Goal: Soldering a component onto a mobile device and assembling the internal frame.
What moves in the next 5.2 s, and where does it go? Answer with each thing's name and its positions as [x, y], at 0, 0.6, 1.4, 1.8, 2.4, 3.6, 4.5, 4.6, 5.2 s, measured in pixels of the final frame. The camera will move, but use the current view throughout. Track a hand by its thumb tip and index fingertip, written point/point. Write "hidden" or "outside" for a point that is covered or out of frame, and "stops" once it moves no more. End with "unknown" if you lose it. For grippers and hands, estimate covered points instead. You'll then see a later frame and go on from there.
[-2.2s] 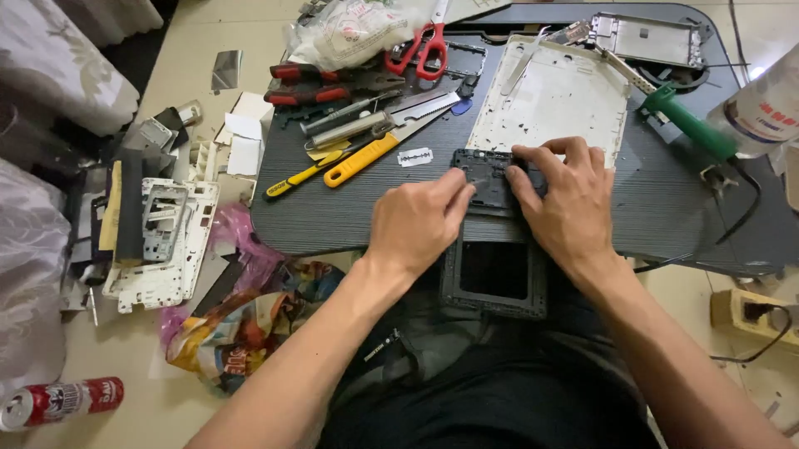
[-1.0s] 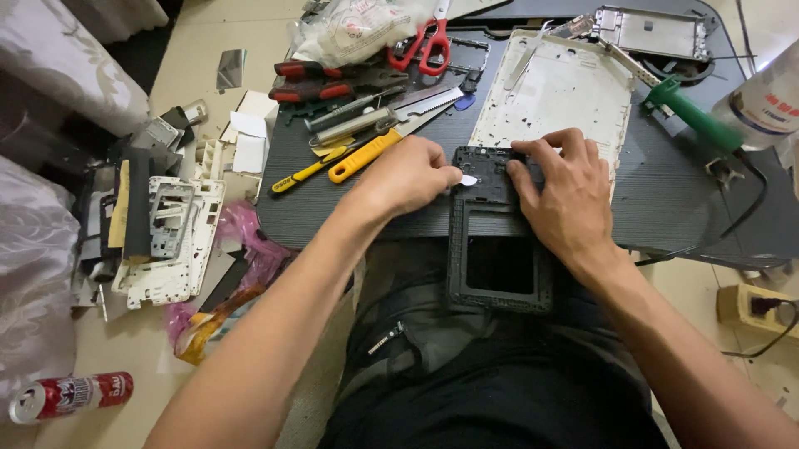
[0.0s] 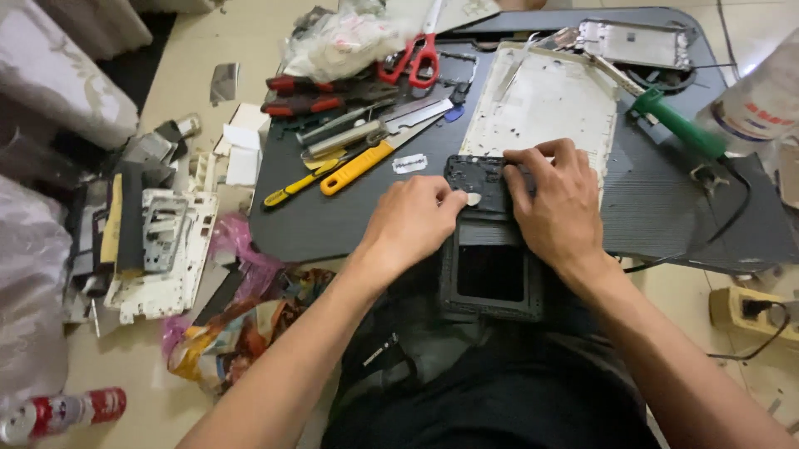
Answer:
small metal scalpel knife: [471, 198] hidden hidden [463, 168] [478, 180] [481, 179] hidden hidden [463, 187]
left hand: [460, 192]/[442, 220] [460, 173]/[451, 172] [461, 188]/[462, 192] [462, 202]/[476, 182] [469, 187]/[470, 190] [477, 186]/[471, 193] [452, 189]/[456, 193] [454, 190]/[456, 198] [459, 190]/[458, 192]

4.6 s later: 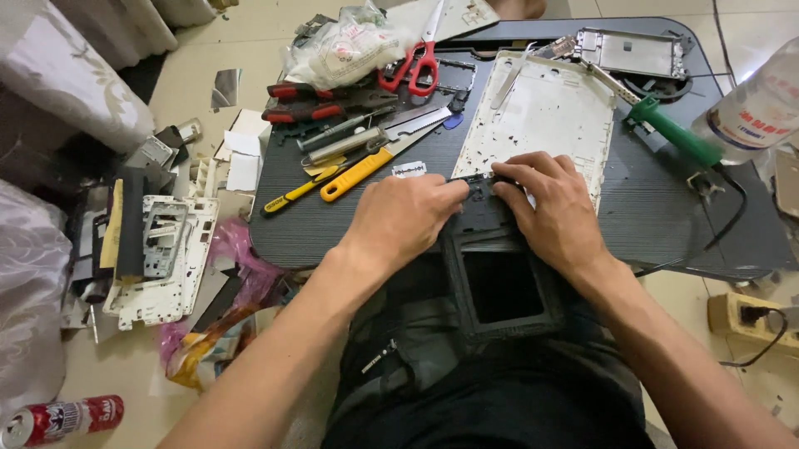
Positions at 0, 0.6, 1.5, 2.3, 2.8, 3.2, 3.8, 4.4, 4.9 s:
black plastic device frame: [498, 249] [497, 251] [497, 241] [507, 216] [502, 208] stops
small metal scalpel knife: hidden [462, 195] [456, 187] [448, 181] [444, 183] [441, 184] [443, 183] [429, 177] hidden
left hand: [453, 197]/[455, 206] [458, 198]/[457, 200] [451, 196]/[451, 190] [440, 193]/[426, 193] [428, 194]/[417, 202] [429, 185]/[423, 209] [431, 183]/[418, 207] [419, 176]/[409, 207] [430, 181]/[414, 198]
right hand: [498, 185]/[493, 166] [496, 184]/[491, 166] [449, 232]/[531, 162] [470, 261]/[492, 159] [451, 238]/[502, 159] [452, 241]/[494, 163] [450, 243]/[490, 165] [455, 240]/[491, 165] [457, 243]/[489, 168]

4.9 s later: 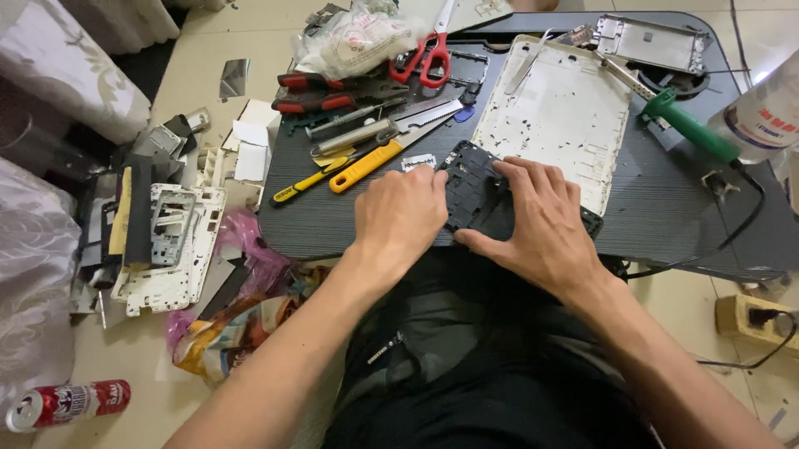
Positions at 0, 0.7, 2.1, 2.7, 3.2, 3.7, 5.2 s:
black plastic device frame: [512, 202] [512, 204] [512, 204] [514, 203] [520, 215] [509, 234] [508, 234]
left hand: [439, 176]/[422, 193] [444, 184]/[425, 195] [450, 186]/[428, 193] [432, 176]/[421, 191] [437, 183]/[429, 208] [450, 186]/[438, 217] [478, 190]/[459, 189]
right hand: [464, 240]/[499, 164] [464, 241]/[500, 164] [465, 240]/[499, 166] [464, 238]/[499, 162] [465, 238]/[518, 142] [473, 224]/[537, 167] [477, 220]/[541, 160]

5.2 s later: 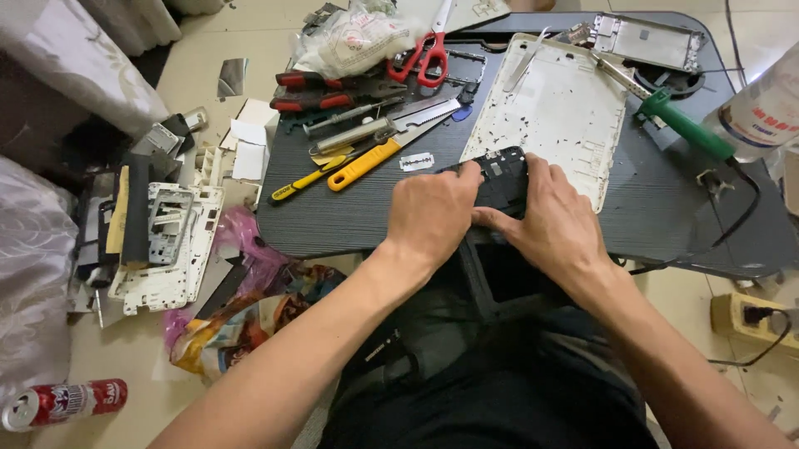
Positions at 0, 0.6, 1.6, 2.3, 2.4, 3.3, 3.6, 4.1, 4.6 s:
black plastic device frame: [506, 231] [506, 229] [506, 230] [504, 231] [504, 231] [588, 165] [550, 180] [542, 189] [515, 226]
small metal scalpel knife: hidden hidden hidden hidden hidden [460, 173] [475, 197] [467, 178] [446, 178]
left hand: [476, 187]/[457, 185] [468, 169]/[451, 179] [471, 184]/[452, 187] [463, 201]/[457, 202] [462, 199]/[454, 204] [457, 177]/[436, 197] [469, 206]/[470, 186] [455, 195]/[463, 157] [453, 193]/[444, 189]
right hand: [475, 217]/[539, 157] [472, 216]/[539, 159] [471, 217]/[538, 160] [473, 217]/[540, 159] [473, 216]/[540, 161] [591, 142]/[607, 118] [568, 145]/[568, 143] [567, 160]/[587, 132] [536, 192]/[547, 165]

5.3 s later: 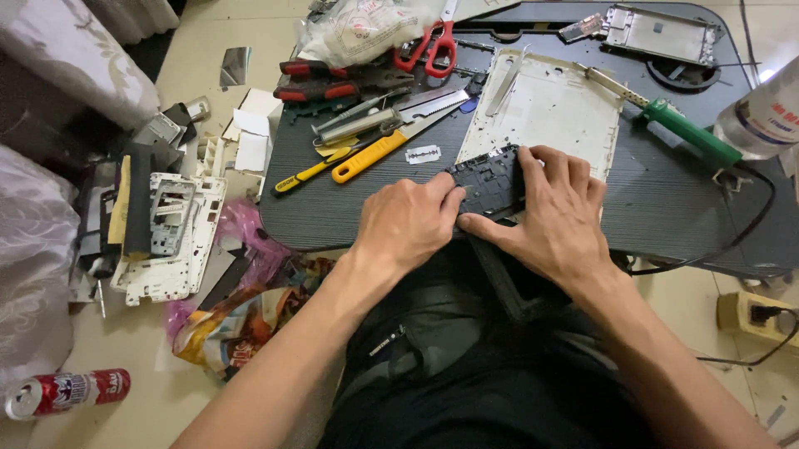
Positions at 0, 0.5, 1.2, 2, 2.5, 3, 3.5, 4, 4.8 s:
black plastic device frame: [517, 224] [514, 224] [517, 225] [520, 223] [519, 223] [519, 222] [519, 223] [521, 211] [538, 206]
small metal scalpel knife: hidden hidden hidden hidden hidden hidden hidden [441, 148] [446, 166]
left hand: [455, 194]/[441, 201] [447, 188]/[432, 196] [449, 182]/[435, 190] [460, 179]/[438, 186] [464, 178]/[441, 186] [470, 180]/[448, 188] [465, 170]/[448, 175] [434, 159]/[431, 159] [436, 174]/[430, 169]
right hand: [466, 226]/[525, 149] [464, 229]/[525, 150] [464, 232]/[524, 148] [465, 231]/[525, 149] [464, 232]/[525, 146] [466, 229]/[526, 145] [463, 231]/[525, 148] [472, 201]/[547, 137] [734, 118]/[697, 130]

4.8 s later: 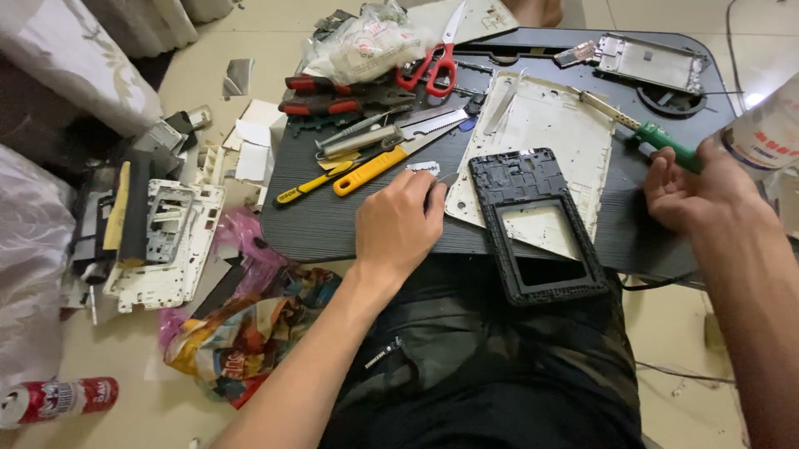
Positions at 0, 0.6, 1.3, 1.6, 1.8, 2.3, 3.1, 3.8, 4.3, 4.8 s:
small metal scalpel knife: [447, 182] [449, 181] [485, 215] stops
green-handled soldering iron: [654, 137] [641, 157] [637, 166] stops
left hand: [437, 189]/[432, 184] [439, 186]/[437, 183] [500, 231]/[483, 201] stops
right hand: [717, 144]/[683, 155] [713, 156]/[676, 163] [698, 155]/[680, 176] stops

